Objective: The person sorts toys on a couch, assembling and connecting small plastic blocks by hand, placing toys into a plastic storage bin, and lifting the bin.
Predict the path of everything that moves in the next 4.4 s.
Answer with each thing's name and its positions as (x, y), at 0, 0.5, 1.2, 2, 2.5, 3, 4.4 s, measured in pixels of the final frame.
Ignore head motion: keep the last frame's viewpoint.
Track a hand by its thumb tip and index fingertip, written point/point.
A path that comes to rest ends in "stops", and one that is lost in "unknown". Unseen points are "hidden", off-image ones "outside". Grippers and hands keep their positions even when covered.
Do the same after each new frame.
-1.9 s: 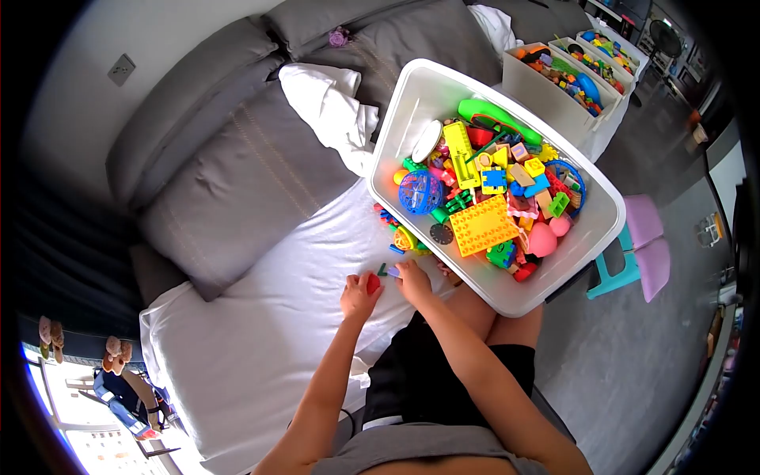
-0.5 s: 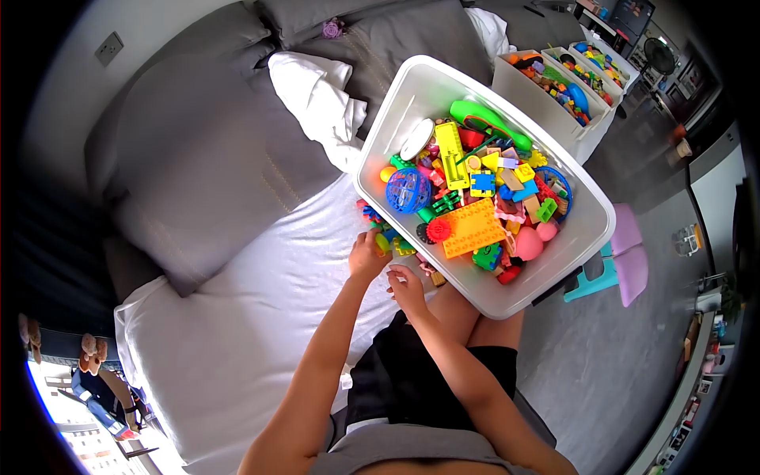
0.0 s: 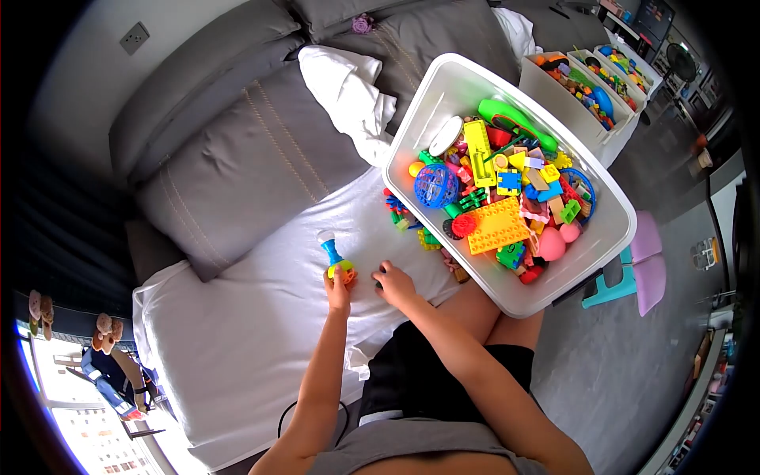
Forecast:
large white plastic storage bin: (507, 186) (507, 186) (515, 177) (518, 141) stops
yellow and blue toy rattle: (336, 262) (399, 206) (510, 104) stops
blue square tile: hidden hidden hidden hidden (412, 193) (425, 228) (545, 150)
small red disc: hidden hidden hidden (414, 181) (393, 183) (413, 202) (413, 202)
left hand: (337, 265)/(337, 264) (418, 216)/(395, 204) (470, 239)/(480, 232) (474, 127)/(486, 114) (398, 194)/(390, 182) (434, 235)/(422, 212) (436, 282)/(438, 257)
right hand: (378, 291)/(375, 278) (438, 237)/(446, 224) (500, 267)/(499, 250) (526, 170)/(524, 154) (452, 249)/(457, 233) (446, 245)/(448, 235) (449, 271)/(449, 261)

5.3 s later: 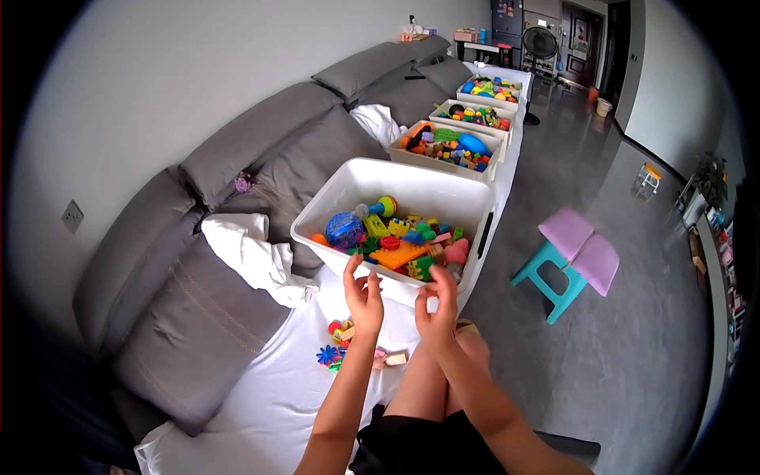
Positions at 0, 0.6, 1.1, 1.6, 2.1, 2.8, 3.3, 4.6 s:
green plastic block: (408, 284) (437, 221) stops
pale wooden block: (397, 359) (384, 354) (377, 352) (380, 343) hidden hidden hidden hidden
left hand: (374, 273)/(356, 255) (369, 382)/(359, 365) (373, 368)/(367, 368) (342, 355)/(346, 358) (353, 288)/(347, 279) (345, 376)/(337, 363) (339, 382)/(331, 374) (344, 369)/(326, 355)
right hand: (420, 292)/(433, 271) (391, 362)/(392, 358) (380, 356)/(385, 352) (384, 351)/(389, 342) (413, 306)/(419, 283) (379, 364)/(374, 355) (375, 362)/(370, 354) (366, 359)/(362, 352)

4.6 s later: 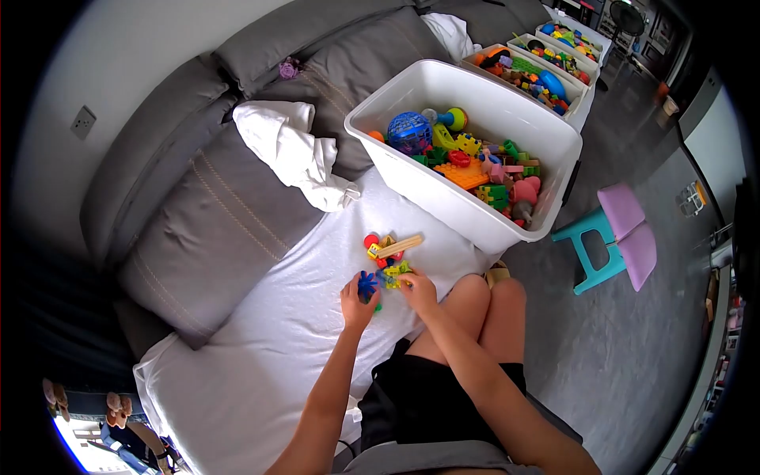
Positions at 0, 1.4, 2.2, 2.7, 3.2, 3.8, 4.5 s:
flat wooden stick: (400, 246) (400, 246) (400, 246) (400, 246) (393, 263) (377, 173) (493, 140)
blue flower-shaped gear: (367, 284) (525, 155) stops
yellow toothed block: (395, 274) (395, 274) (395, 274) (395, 274) (395, 278) (470, 193) hidden
left hand: (376, 292)/(359, 273) (376, 299)/(373, 289) (433, 182)/(423, 157) (379, 275)/(374, 263) (382, 274)/(380, 269) (397, 198)/(409, 195) (365, 264)/(357, 245)
right hand: (402, 285)/(399, 276) (397, 291)/(394, 273) (494, 221)/(532, 200) (405, 288)/(418, 272) (402, 282)/(400, 278) (467, 224)/(475, 208) (407, 276)/(402, 259)

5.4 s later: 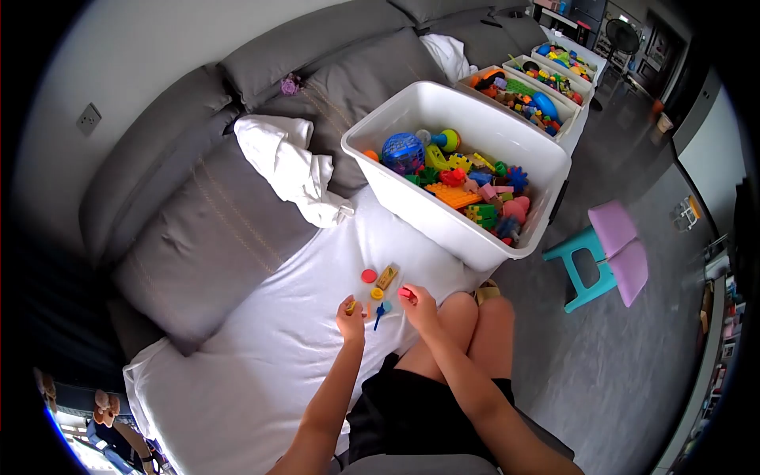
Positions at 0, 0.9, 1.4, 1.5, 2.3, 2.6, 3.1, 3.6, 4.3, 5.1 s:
short printed wooden block: (387, 277) (384, 276) (397, 295) (396, 294) hidden hidden hidden hidden hidden hidden
blue plastic peg: (379, 316) (379, 316) (379, 316) (379, 316) (380, 313) (380, 312) (364, 303) (414, 168) hidden hidden
small yellow round piece: (376, 293) (376, 293) (376, 293) (376, 293) (376, 293) (376, 299) (403, 298) (519, 209) hidden hidden
left hand: (360, 302)/(356, 295) (364, 291)/(359, 271) (372, 292)/(367, 285) (361, 289)/(357, 287) (371, 282)/(372, 276) (381, 319)/(368, 298) (366, 307)/(360, 299) (420, 180)/(422, 174) (414, 179)/(420, 144) (412, 191)/(402, 204)
right hand: (400, 296)/(403, 288) (395, 295)/(386, 276) (394, 305)/(403, 300) (391, 301)/(399, 298) (418, 289)/(414, 277) (388, 313)/(382, 294) (396, 301)/(401, 293) (441, 204)/(452, 175) (516, 118)/(518, 99) (497, 115)/(497, 110)

